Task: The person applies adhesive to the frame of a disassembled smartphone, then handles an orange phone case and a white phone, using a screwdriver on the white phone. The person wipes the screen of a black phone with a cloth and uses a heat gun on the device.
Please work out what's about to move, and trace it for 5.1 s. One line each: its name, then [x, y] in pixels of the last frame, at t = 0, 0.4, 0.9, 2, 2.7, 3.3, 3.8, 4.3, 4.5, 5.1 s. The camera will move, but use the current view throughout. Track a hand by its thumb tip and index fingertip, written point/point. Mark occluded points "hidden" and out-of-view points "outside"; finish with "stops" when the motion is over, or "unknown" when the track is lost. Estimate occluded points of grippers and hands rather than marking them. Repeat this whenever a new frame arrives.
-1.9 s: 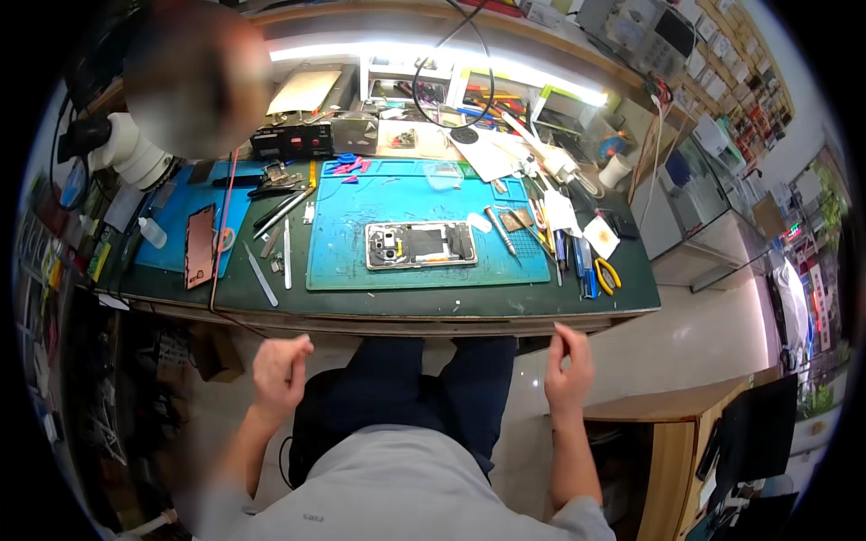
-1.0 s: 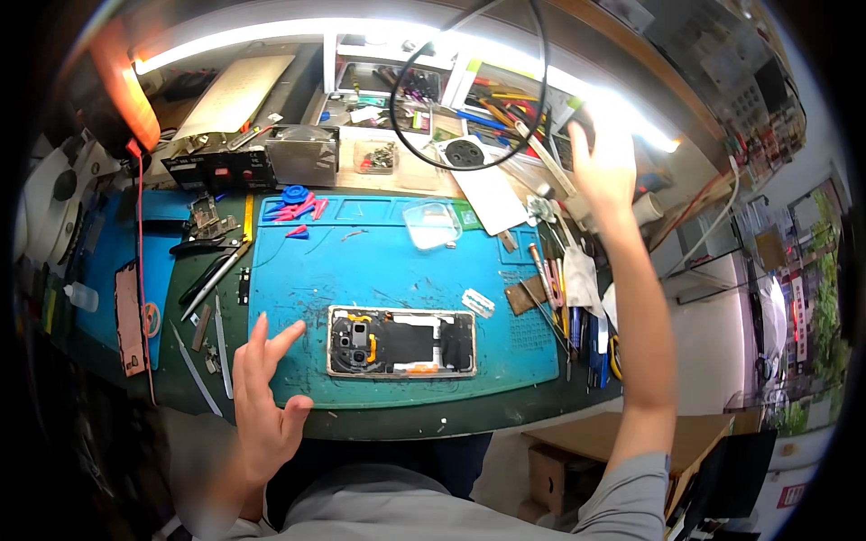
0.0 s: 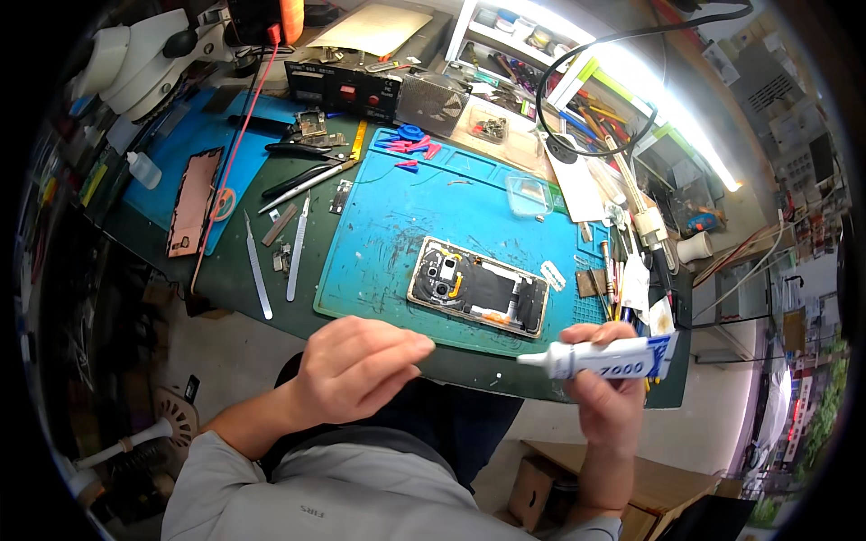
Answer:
white and blue B-7000 glue tube: [609, 358] [529, 412] [496, 436] [512, 401] [543, 382] [635, 334] [633, 331] [624, 327] [609, 316] [502, 383]
small white glue cap with pin: [532, 360] [450, 397] [424, 414] [435, 377] [460, 356] [579, 297] [575, 288] [564, 289] [536, 294] [415, 383]
left hand: [413, 363]/[426, 343] [452, 407]/[458, 384] [433, 421]/[422, 405] [434, 391]/[445, 365] [434, 348]/[448, 323] [480, 264]/[494, 241] [475, 239]/[490, 226] [352, 389]/[376, 363] [377, 346]/[405, 303] [426, 386]/[423, 379]
right hand: [579, 382]/[597, 337] [519, 418]/[496, 382] [466, 460]/[461, 415] [486, 438]/[475, 377] [517, 427]/[510, 366] [653, 349]/[624, 306] [638, 340]/[616, 299] [636, 333]/[608, 294] [620, 320]/[587, 289] [492, 407]/[465, 363]

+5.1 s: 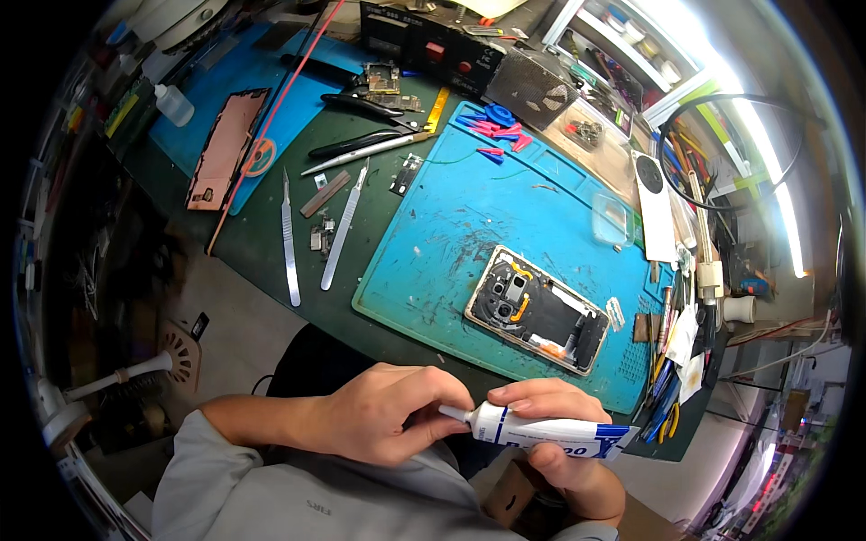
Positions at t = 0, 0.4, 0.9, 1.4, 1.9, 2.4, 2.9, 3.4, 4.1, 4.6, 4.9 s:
white and blue B-7000 glue tube: [548, 433] [603, 303] [564, 316] [564, 318] [563, 317] [563, 315] [566, 312] [569, 309] [571, 304] [573, 299] [575, 296]
small white glue cap with pin: [455, 413] [412, 280] [414, 288] [437, 321] [442, 328] [437, 325] stops
left hand: [464, 416]/[462, 405] [419, 287]/[406, 279] [427, 294]/[413, 282] [446, 339]/[441, 305] stops
right hand: [534, 461]/[516, 404] [591, 304]/[574, 272] [530, 325]/[524, 290] [527, 328]/[522, 293] [529, 326]/[523, 291] [528, 322]/[522, 289] [533, 319]/[526, 284] [537, 312]/[528, 279] [542, 306]/[533, 272] [546, 300]/[539, 267] [548, 296]/[542, 264]

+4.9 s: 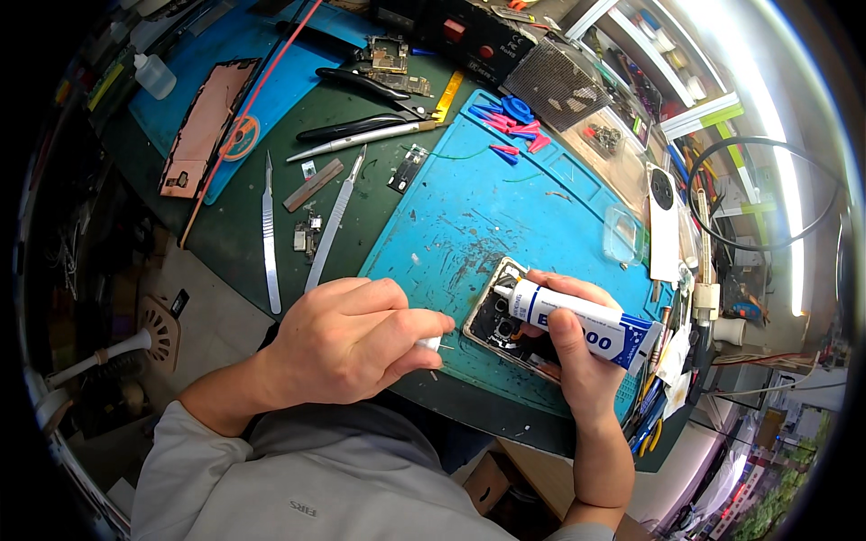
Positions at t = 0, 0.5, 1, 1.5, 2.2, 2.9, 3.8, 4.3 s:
white and blue B-7000 glue tube: [580, 321] [583, 319] [586, 314] [588, 309] [616, 273] [594, 273] [598, 278] [601, 281]
small white glue cap with pin: [429, 344] [429, 343] [429, 345] [427, 349] [420, 352] [415, 354] [410, 350] [407, 348]
left hand: [441, 366]/[439, 323] [442, 365]/[438, 323] [440, 366]/[438, 324] [440, 369]/[433, 327] [437, 371]/[432, 329] [436, 375]/[421, 333] stops
right hand: [553, 319]/[548, 281] [558, 312]/[551, 274] [559, 309]/[556, 269] [561, 304]/[560, 261] [605, 257]/[589, 245] [575, 257]/[562, 249] [576, 263]/[563, 257] [580, 265]/[565, 260]

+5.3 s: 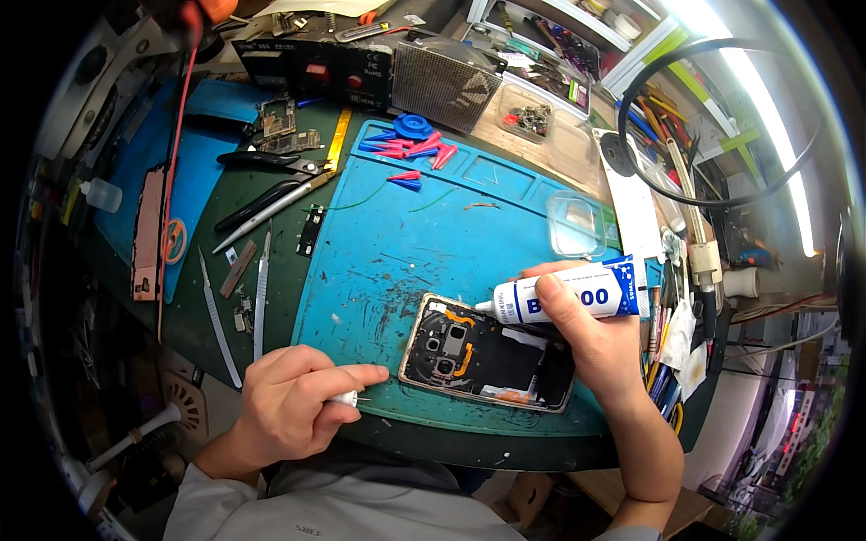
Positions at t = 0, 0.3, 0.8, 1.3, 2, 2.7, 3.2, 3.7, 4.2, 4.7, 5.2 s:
white and blue B-7000 glue tube: [567, 293] [571, 295] [579, 298] [584, 300] [595, 305] [607, 310] [614, 312] [623, 316] [630, 320] [638, 324] [645, 329]
small white glue cap with pin: [346, 398] [346, 396] [344, 394] [342, 393] [340, 392] [337, 390] [334, 388] [331, 386] [329, 385] stops
left hand: [371, 413]/[355, 376] [370, 411]/[352, 377] [368, 408]/[350, 378] [367, 407]/[348, 377] [364, 404]/[345, 377] [357, 401]/[336, 377] [354, 399]/[333, 377] [349, 396]/[331, 376] [346, 394]/[330, 376] stops
right hand: [537, 284]/[527, 277] [541, 286]/[533, 279] [550, 287]/[540, 283] [557, 290]/[547, 287] [572, 294]/[559, 292] [583, 300]/[574, 295] [593, 304]/[583, 298] [603, 306]/[595, 303] [612, 309]/[603, 306] [621, 314]/[611, 311] [631, 317]/[619, 313]

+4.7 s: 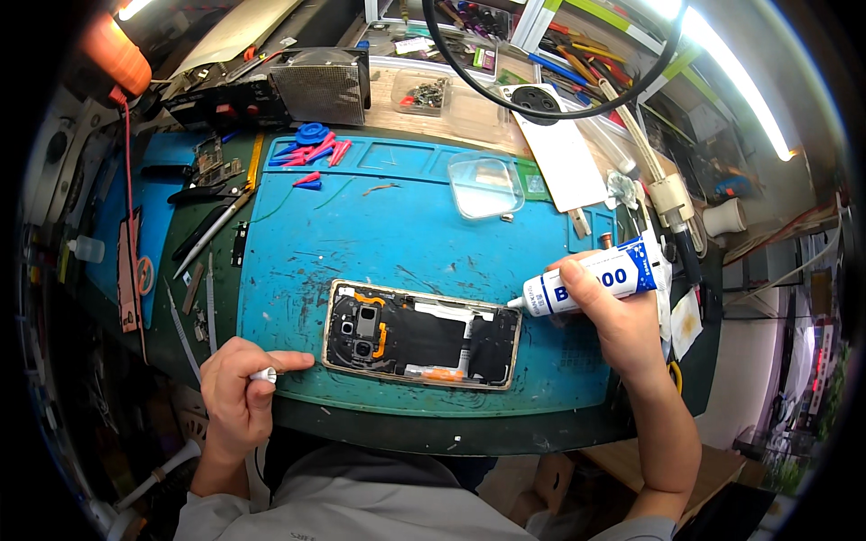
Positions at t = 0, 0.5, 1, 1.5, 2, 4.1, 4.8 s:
white and blue B-7000 glue tube: [590, 279] [600, 284] [604, 289] [603, 300] [600, 313] [611, 353] [373, 456]
small white glue cap with pin: [265, 375] [263, 374] [262, 374] [263, 373] [262, 372] [265, 369] [264, 393]
left hand: [273, 383]/[272, 370] [273, 381]/[269, 367] [270, 379]/[267, 369] [271, 378]/[267, 368] [268, 377]/[267, 369] [272, 372]/[268, 365] [278, 403]/[270, 377]
right hand: [563, 271]/[557, 270] [577, 273]/[568, 272] [580, 278]/[572, 277] [578, 291]/[571, 287] [572, 305]/[569, 300] [585, 344]/[581, 334] [348, 441]/[359, 422]

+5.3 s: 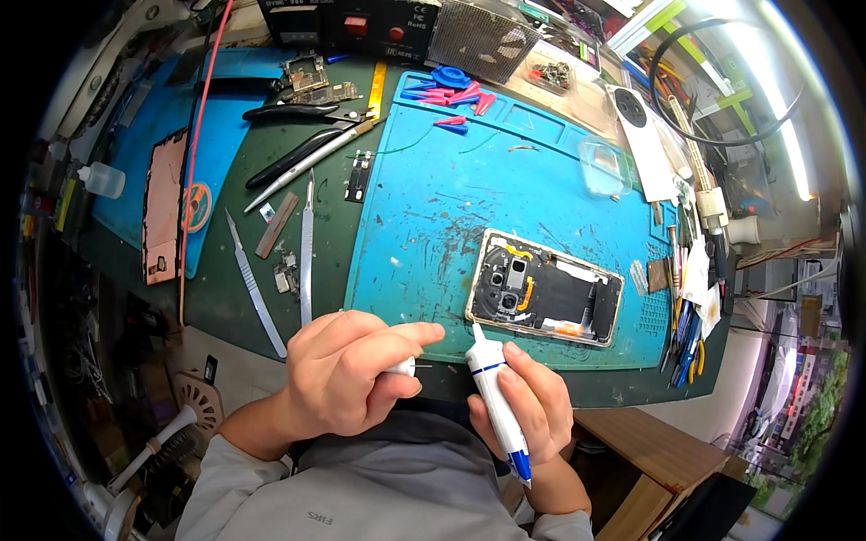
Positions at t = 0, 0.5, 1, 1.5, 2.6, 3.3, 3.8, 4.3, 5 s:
white and blue B-7000 glue tube: [499, 406] [503, 406] [509, 407] [517, 407] [527, 408] [535, 408] [541, 408] [547, 407] [554, 408]
small white glue cap with pin: [403, 367] [402, 359] [403, 358] [401, 356] [397, 350] [395, 347] [395, 343] [392, 340] [391, 336]
left hand: [431, 382]/[412, 340] [432, 376]/[412, 338] [432, 374]/[411, 335] [428, 367]/[407, 334] [425, 362]/[403, 332] [414, 357]/[392, 334] [414, 356]/[390, 331] [413, 343]/[392, 325] [410, 344]/[388, 322]
right hand: [465, 393]/[497, 367] [473, 392]/[503, 368] [479, 391]/[510, 366] [487, 392]/[519, 368] [499, 393]/[529, 373] [506, 394]/[540, 373] [512, 393]/[547, 373] [520, 392]/[552, 373] [530, 396]/[562, 374]

